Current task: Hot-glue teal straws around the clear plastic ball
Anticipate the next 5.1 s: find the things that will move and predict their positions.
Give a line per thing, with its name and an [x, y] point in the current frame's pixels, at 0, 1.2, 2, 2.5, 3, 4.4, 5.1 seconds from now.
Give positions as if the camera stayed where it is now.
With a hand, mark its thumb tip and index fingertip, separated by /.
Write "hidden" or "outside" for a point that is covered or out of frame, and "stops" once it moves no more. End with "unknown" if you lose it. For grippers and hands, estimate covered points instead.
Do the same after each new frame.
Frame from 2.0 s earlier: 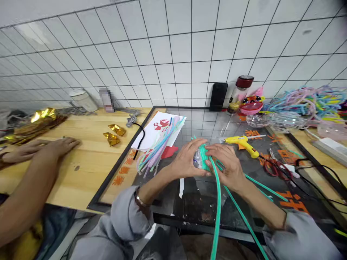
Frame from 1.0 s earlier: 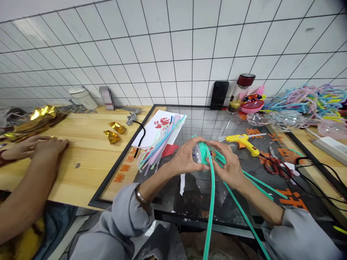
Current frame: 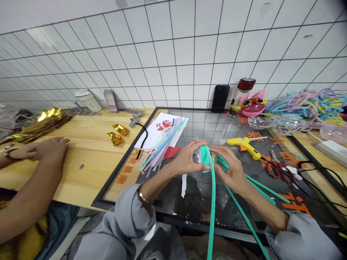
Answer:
yellow hot glue gun: [242, 144] [241, 144] [242, 144] [238, 138] [234, 141] stops
left hand: [210, 170]/[210, 146] [207, 167]/[202, 141] [208, 170]/[204, 145] stops
right hand: [213, 163]/[211, 152] [237, 145]/[235, 140] [241, 146]/[248, 146] [237, 146]/[244, 139] [232, 148]/[240, 143] [229, 150]/[235, 144] [229, 149]/[236, 145]

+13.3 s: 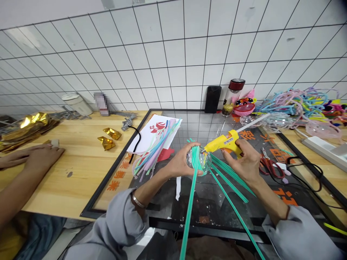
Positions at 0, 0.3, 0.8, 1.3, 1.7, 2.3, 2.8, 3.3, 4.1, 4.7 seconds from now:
yellow hot glue gun: [224, 142] [224, 142] [224, 142] [224, 142] [224, 142] [224, 142] [232, 137] [230, 141] stops
right hand: [225, 149]/[231, 146] [223, 149]/[230, 147] [224, 149]/[230, 147] [222, 149]/[230, 147] [223, 150]/[230, 147] [224, 150]/[230, 146] [229, 143]/[236, 146] [228, 145]/[235, 146] [204, 171]/[195, 171] [205, 175]/[198, 171]

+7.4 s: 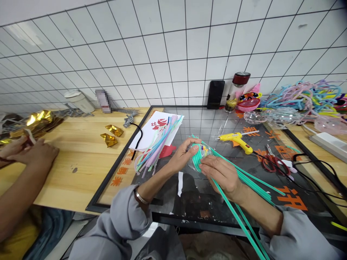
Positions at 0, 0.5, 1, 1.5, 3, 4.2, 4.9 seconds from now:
left hand: [199, 146]/[201, 145] [199, 147]/[200, 146] [199, 148]/[200, 146] [199, 146]/[201, 146] [203, 173]/[203, 142] [206, 172]/[202, 143] [206, 178]/[203, 146]
right hand: [206, 172]/[197, 169] [205, 174]/[196, 171] [205, 172]/[197, 171] [205, 173]/[198, 171] [208, 169]/[201, 166] [211, 166]/[203, 158] [212, 164]/[210, 150]

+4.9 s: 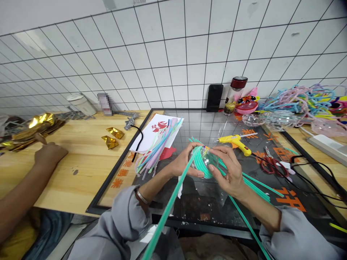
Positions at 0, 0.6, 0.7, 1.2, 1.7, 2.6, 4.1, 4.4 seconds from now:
yellow hot glue gun: [234, 141] [234, 141] [234, 141] [232, 140] [231, 137] [226, 140] stops
right hand: [211, 165]/[209, 152] [211, 164]/[205, 151] [226, 148]/[222, 138] [231, 143]/[238, 143] [230, 145]/[239, 138] [225, 148]/[233, 141] stops

